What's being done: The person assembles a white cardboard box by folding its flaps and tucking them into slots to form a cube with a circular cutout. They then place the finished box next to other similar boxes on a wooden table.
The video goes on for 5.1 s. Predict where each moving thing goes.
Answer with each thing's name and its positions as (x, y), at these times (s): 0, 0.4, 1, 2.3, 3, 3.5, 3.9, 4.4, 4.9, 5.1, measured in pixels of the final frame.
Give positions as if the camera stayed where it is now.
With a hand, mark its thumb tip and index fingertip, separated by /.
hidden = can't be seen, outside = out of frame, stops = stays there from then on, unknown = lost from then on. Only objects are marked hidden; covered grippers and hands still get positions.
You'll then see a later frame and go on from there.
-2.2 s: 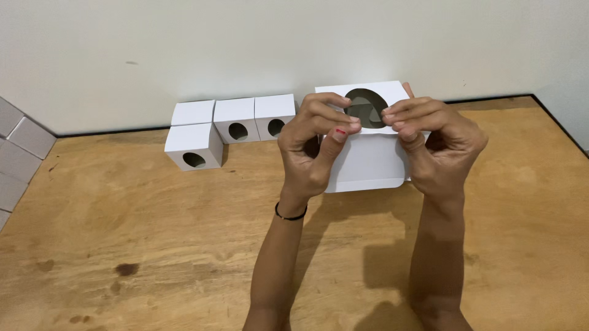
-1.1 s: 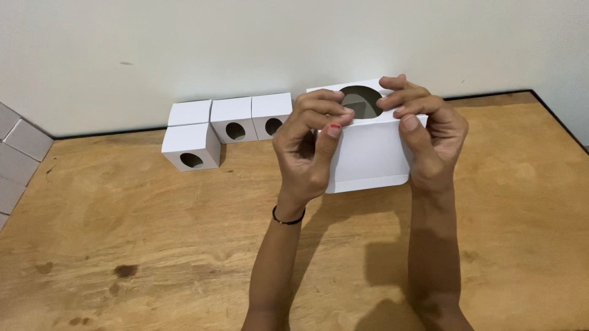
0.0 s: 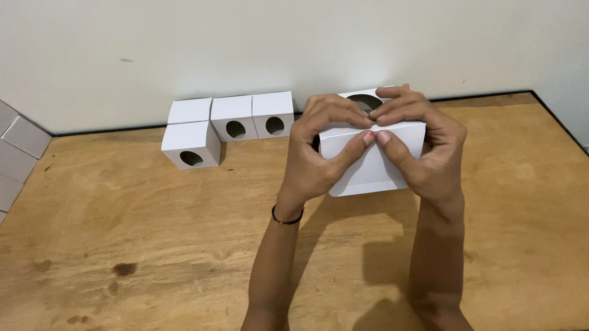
white cardboard box with round cutout: (370, 136) (365, 135) (362, 133) (371, 142) (383, 131) (369, 139) (369, 141) (370, 141) (376, 139) (379, 139)
left hand: (374, 133)/(368, 127) (367, 130)/(363, 133) (360, 126)/(358, 128) (323, 111)/(360, 115) (363, 194)/(344, 75) (351, 133)/(351, 102) (347, 120)/(352, 91) (347, 115)/(351, 94) (357, 112)/(360, 101) (361, 116)/(366, 107)
right hand: (380, 132)/(383, 125) (374, 127)/(379, 130) (379, 124)/(376, 111) (425, 113)/(385, 117) (432, 84)/(404, 83) (409, 126)/(399, 65) (415, 119)/(387, 108) (392, 126)/(384, 103) (395, 119)/(389, 108) (379, 118)/(384, 106)

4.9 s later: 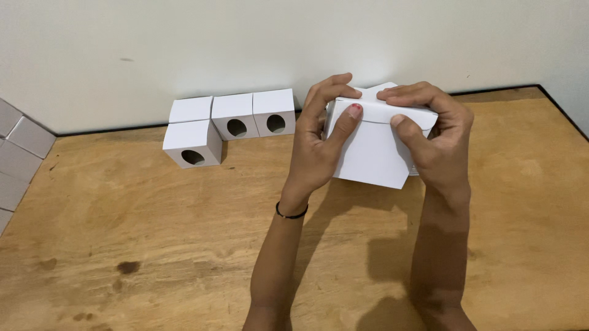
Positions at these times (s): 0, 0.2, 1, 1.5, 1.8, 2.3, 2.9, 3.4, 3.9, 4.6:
white cardboard box with round cutout: (375, 136) (379, 136) (378, 131) (379, 135) (375, 134) (368, 138) (375, 136) (377, 138) (362, 135) (363, 148)
left hand: (356, 109)/(359, 98) (360, 113)/(366, 104) (371, 118)/(371, 119) (357, 118)/(367, 124) (350, 119)/(360, 125) (358, 124)/(353, 133) (344, 125)/(341, 138) (347, 170)/(314, 70) (337, 164)/(323, 96) (352, 170)/(342, 90)
right hand: (395, 116)/(389, 104) (379, 115)/(384, 102) (377, 121)/(385, 116) (383, 125)/(391, 122) (384, 120)/(390, 122) (389, 125)/(391, 124) (433, 120)/(416, 124) (441, 156)/(426, 150) (392, 157)/(395, 141) (379, 149)/(378, 132)

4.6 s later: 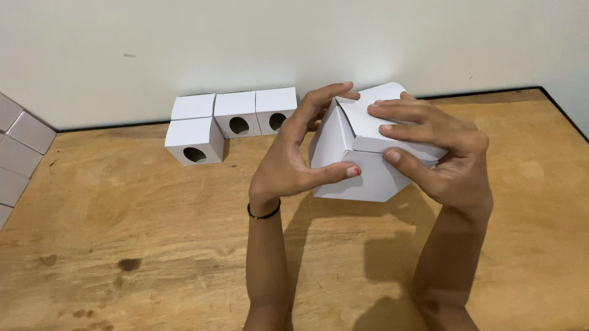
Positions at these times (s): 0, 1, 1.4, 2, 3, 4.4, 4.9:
white cardboard box with round cutout: (370, 147) (370, 151) (370, 131) (364, 134) (361, 130) (367, 130) (309, 122)
left hand: (359, 169)/(349, 89) (357, 152)/(359, 102) (326, 118)/(335, 95) (306, 105)/(326, 87) (329, 171)/(336, 101) (306, 93)/(311, 92) (291, 141)/(279, 88)
right hand: (385, 149)/(385, 131) (392, 156)/(381, 142) (398, 144)/(409, 95) (392, 175)/(417, 89) (391, 158)/(386, 134) (423, 110)/(399, 90) (346, 103)/(339, 87)

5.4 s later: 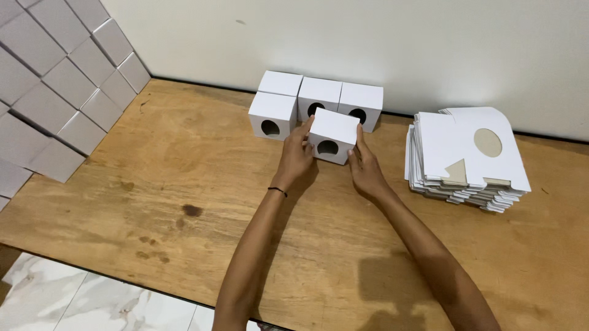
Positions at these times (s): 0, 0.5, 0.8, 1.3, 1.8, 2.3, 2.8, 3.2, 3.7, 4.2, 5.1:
white cardboard box with round cutout: (333, 135) (313, 124) (303, 120) (291, 122) (288, 125) (305, 130) stops
white cardboard box blank with round cutout: (471, 149) (471, 149) (471, 149) (471, 149) (471, 149) (471, 149) (471, 149) (471, 149) (471, 149) (454, 120) (502, 99)
left hand: (311, 145)/(313, 114) (295, 147)/(294, 123) (284, 145)/(281, 122) (276, 150)/(273, 124) (275, 145)/(270, 126) (284, 141)/(282, 127) (331, 137)/(335, 135) (399, 126)/(405, 121) (429, 132)/(425, 128) (404, 126)/(376, 115) (430, 115)/(396, 92)
right hand: (350, 153)/(358, 125) (327, 144)/(338, 119) (319, 146)/(324, 127) (309, 146)/(314, 133) (306, 148)/(309, 138) (308, 145)/(318, 131) (330, 135)/(331, 123) (398, 126)/(399, 115) (459, 129)/(465, 118) (449, 130)/(460, 126) (495, 109)/(492, 113)

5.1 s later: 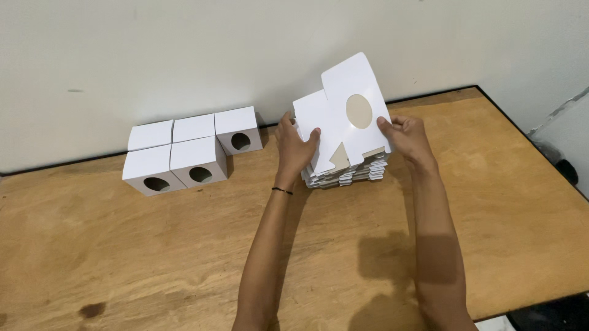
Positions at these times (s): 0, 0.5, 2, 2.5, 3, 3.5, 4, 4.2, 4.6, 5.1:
white cardboard box blank with round cutout: (342, 118) (355, 101) (365, 142) (355, 145) (374, 149) (372, 127) (364, 124) (367, 128) (370, 129) (389, 115)
left hand: (317, 130)/(289, 112) (327, 114)/(332, 109) (376, 197)/(356, 79) (366, 189)/(339, 84) (375, 164)/(340, 81) (347, 150)/(338, 86) (302, 104)/(316, 124) (300, 104)/(314, 127) (300, 100)/(314, 121) (325, 109)/(307, 135)
right hand: (374, 117)/(376, 121) (403, 104)/(399, 104) (364, 211)/(353, 120) (373, 212)/(349, 122) (401, 210)/(370, 116) (387, 177)/(379, 110) (385, 98)/(388, 113) (440, 101)/(410, 124) (439, 96)/(419, 106) (462, 89)/(455, 122)

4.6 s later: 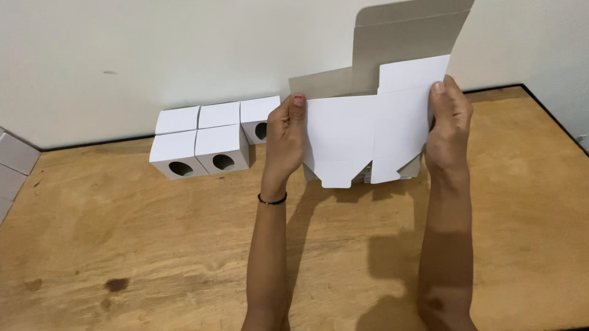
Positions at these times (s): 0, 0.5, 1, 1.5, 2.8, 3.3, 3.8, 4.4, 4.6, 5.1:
white cardboard box blank with round cutout: (370, 124) (389, 109) (383, 88) (369, 83) (322, 108) (319, 119) (328, 122) (387, 82) (390, 81) (415, 88)
left hand: (294, 97)/(310, 118) (320, 105)/(304, 134) (307, 105)/(321, 129) (297, 104)/(311, 131) (337, 110)/(282, 82) (294, 82)/(314, 83) (300, 83)/(324, 84) (362, 141)/(335, 71) (330, 137)/(353, 93) (376, 129)/(333, 98)
right hand: (441, 83)/(419, 95) (467, 75)/(459, 111) (464, 88)/(429, 105) (445, 84)/(409, 104) (372, 115)/(353, 148) (350, 194)/(341, 123) (343, 169)/(345, 104) (406, 101)/(438, 63) (412, 95)/(445, 61) (413, 101)/(403, 87)

